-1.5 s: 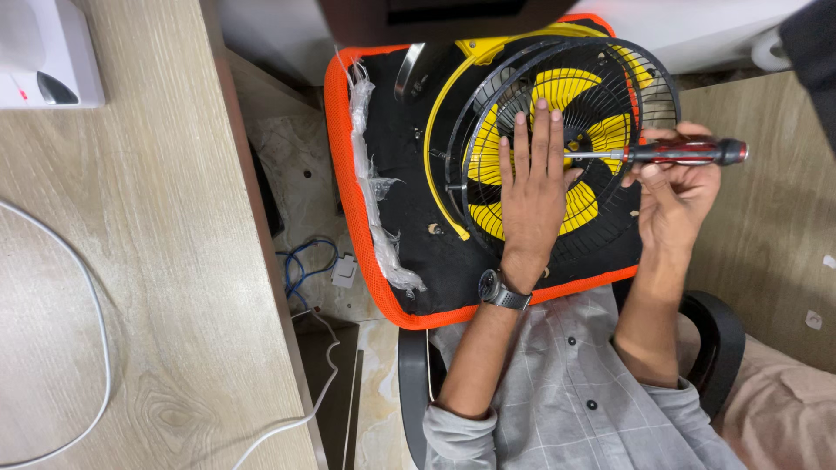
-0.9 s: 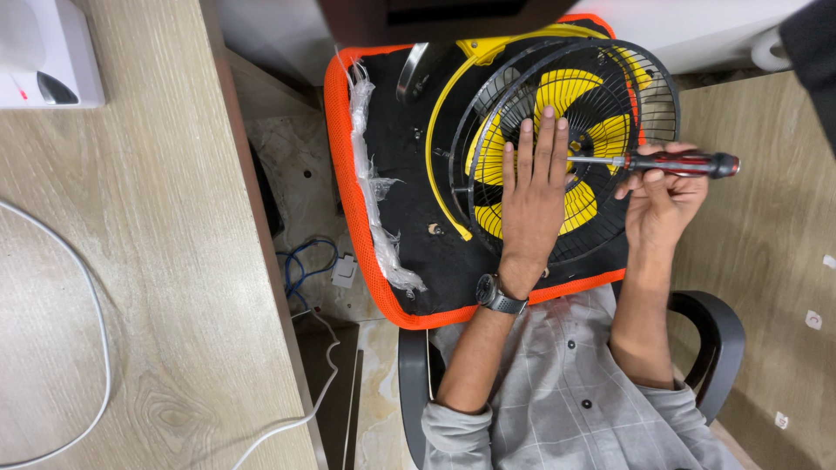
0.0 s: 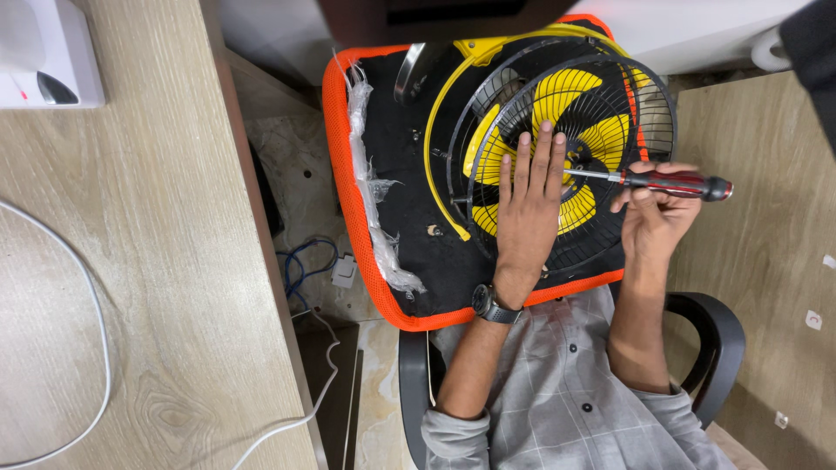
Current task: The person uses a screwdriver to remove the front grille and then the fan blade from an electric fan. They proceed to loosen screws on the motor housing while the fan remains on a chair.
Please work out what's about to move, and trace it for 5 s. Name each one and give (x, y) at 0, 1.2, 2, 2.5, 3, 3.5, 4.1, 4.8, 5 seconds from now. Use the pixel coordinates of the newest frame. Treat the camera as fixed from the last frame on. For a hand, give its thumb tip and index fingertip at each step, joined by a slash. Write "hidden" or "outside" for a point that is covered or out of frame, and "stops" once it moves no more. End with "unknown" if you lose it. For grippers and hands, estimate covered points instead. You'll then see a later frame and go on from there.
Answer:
red and black screwdriver: (653, 181) (668, 193) (693, 172) (676, 185) (613, 220) (441, 331) (473, 270) (649, 163) (654, 168)
black wire front grille: (571, 167) (569, 169) (565, 163) (596, 127) (485, 220) (268, 348) (190, 407) stops
left hand: (569, 187)/(558, 135) (535, 195)/(531, 163) (470, 187)/(460, 174) (502, 202)/(478, 166) (550, 207)/(547, 171) (546, 191)/(546, 157) (544, 192)/(545, 158) (538, 191)/(540, 150) (518, 193)/(531, 154)
right hand: (641, 183)/(662, 169) (664, 197)/(692, 183) (650, 178)/(675, 169) (660, 182)/(662, 158) (600, 230)/(587, 211) (425, 377)/(412, 311) (487, 276)/(448, 268) (674, 164)/(668, 144) (665, 172)/(683, 155)

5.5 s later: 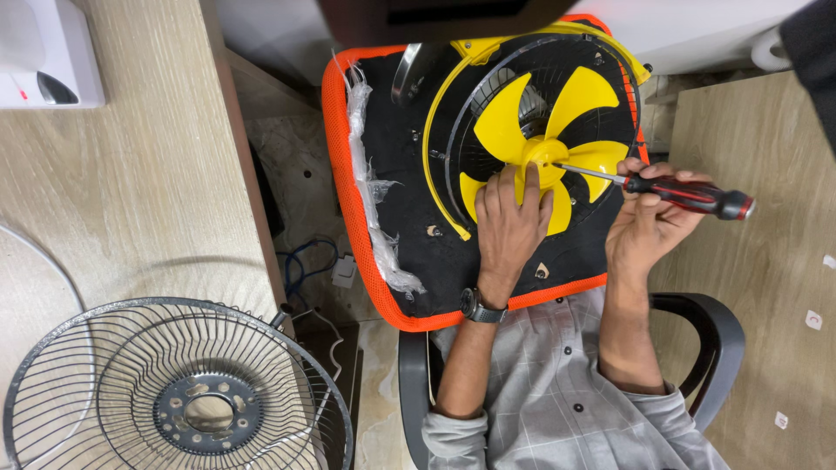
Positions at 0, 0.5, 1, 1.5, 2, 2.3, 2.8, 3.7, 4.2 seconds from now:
red and black screwdriver: (660, 189) (632, 191) (622, 203) (617, 206) (646, 182) (655, 179) (654, 165) stops
left hand: (549, 192)/(530, 163) (563, 174)/(554, 135) (549, 174)/(552, 136) (549, 175)/(552, 138) (554, 175)/(553, 137) (554, 174)/(554, 138) (567, 175)/(553, 137) stops
right hand: (648, 195)/(679, 178) (604, 196)/(631, 176) (597, 195)/(622, 182) (588, 198)/(607, 184) (615, 185)/(659, 163) (627, 171)/(647, 164) (637, 178)/(675, 155) (641, 171)/(672, 151) (643, 170)/(670, 155)

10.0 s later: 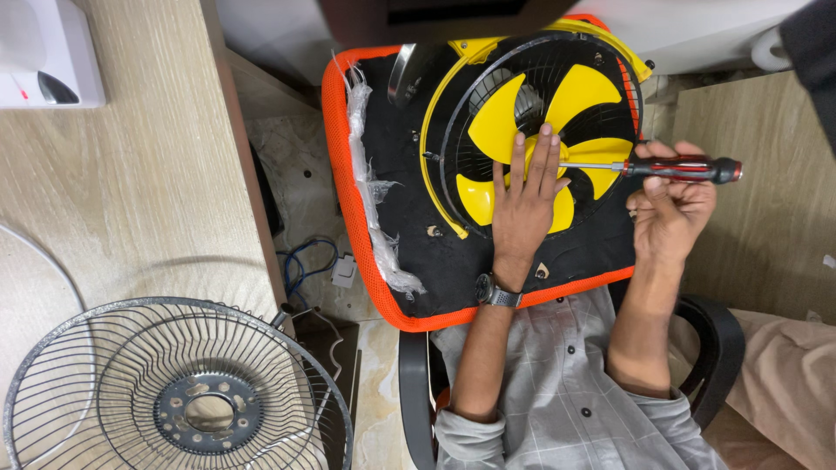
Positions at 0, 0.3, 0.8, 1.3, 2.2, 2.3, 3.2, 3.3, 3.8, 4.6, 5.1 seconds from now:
red and black screwdriver: (656, 167) (655, 167) (656, 171) (651, 174) (690, 187) (699, 196) (703, 187) (698, 184) (661, 183) (637, 199) (627, 207)
yellow fan blade: (542, 154) (542, 154) (542, 154) (543, 155) (566, 142) (571, 138) (551, 140) (553, 140) (544, 150) stops
left hand: (568, 180)/(554, 137) (567, 180)/(554, 137) (567, 181)/(554, 137) (566, 183)/(550, 140) (567, 175)/(548, 116) (581, 171)/(546, 110) (547, 172)/(542, 164) (547, 166)/(532, 160) (550, 182)/(526, 164) (555, 175)/(548, 137) (556, 173)/(554, 142)
right hand: (648, 177)/(679, 150) (648, 182)/(679, 154) (643, 173)/(672, 155) (665, 173)/(678, 163) (748, 178)/(717, 172) (747, 177)/(717, 180) (742, 186)/(727, 171) (736, 196)/(728, 171) (675, 192)/(689, 175) (610, 195)/(654, 180) (592, 201)/(633, 190)

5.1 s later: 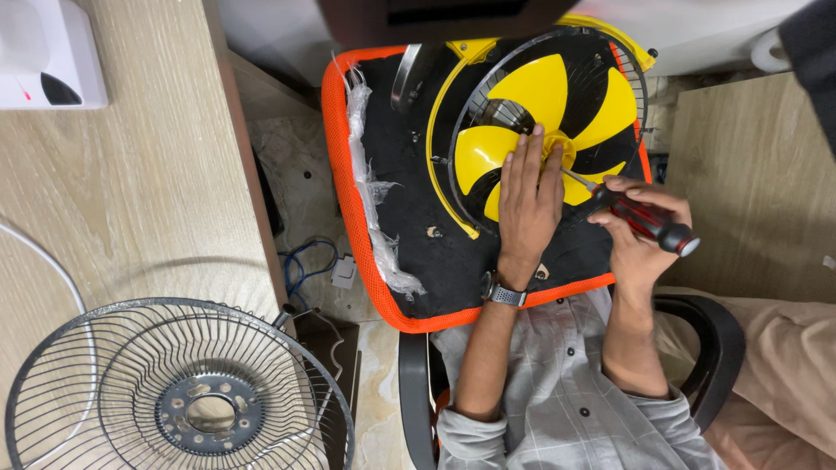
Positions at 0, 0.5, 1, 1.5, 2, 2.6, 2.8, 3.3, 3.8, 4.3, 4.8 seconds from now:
red and black screwdriver: (630, 210) (633, 211) (625, 215) (615, 226) (610, 231) (600, 240) (610, 231) (615, 227) (620, 221) (611, 232) (744, 215)
left hand: (558, 175)/(556, 144) (569, 176)/(557, 146) (569, 178)/(559, 145) (567, 180)/(559, 146) (564, 181)/(559, 147) (561, 180)/(558, 146) (563, 181)/(560, 146) (566, 181)/(560, 145) (570, 178)/(558, 146) (556, 177)/(558, 140) (576, 182)/(547, 134)
right hand: (594, 203)/(636, 193) (605, 203)/(637, 193) (591, 210)/(634, 199) (577, 224)/(612, 209) (573, 234)/(611, 215) (573, 242)/(576, 228) (569, 229)/(606, 213) (573, 229)/(608, 212) (584, 219)/(610, 207) (577, 221)/(592, 209) (795, 222)/(756, 206)

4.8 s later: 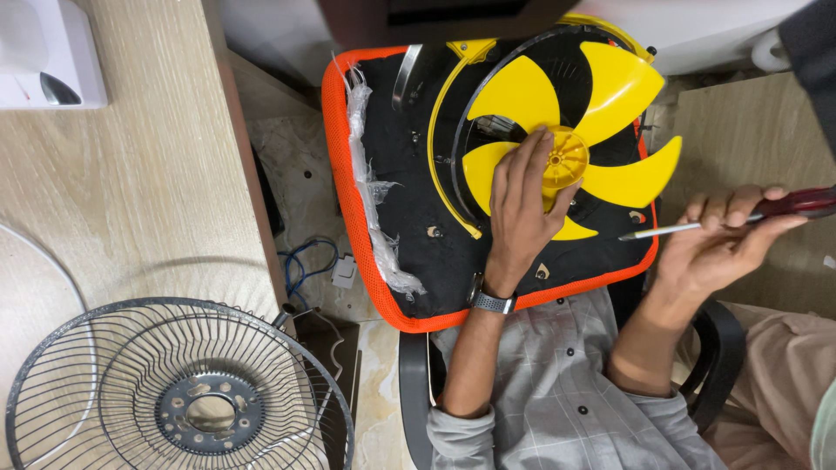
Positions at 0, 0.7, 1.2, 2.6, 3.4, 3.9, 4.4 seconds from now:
red and black screwdriver: (745, 215) (610, 191) (681, 196) (692, 195) (675, 183) (631, 169) (637, 170)
yellow fan blade: (563, 153) (540, 163) (642, 137) (710, 110) (613, 126) (577, 129) (569, 133)
fan body with rear grille and yellow frame: (538, 131) (538, 131) (542, 133) (541, 135) (517, 127) (546, 117) (557, 117)
left hand: (575, 182)/(546, 134) (515, 203)/(519, 163) (490, 184)/(481, 168) (454, 166)/(462, 155) (398, 175)/(429, 162) (433, 171)/(454, 155) (450, 177)/(460, 158)
right hand: (795, 223)/(757, 206) (589, 193)/(591, 177) (657, 182)/(666, 176) (697, 165)/(698, 170) (648, 165)/(661, 158) (598, 174)/(612, 158) (611, 165)/(614, 158)

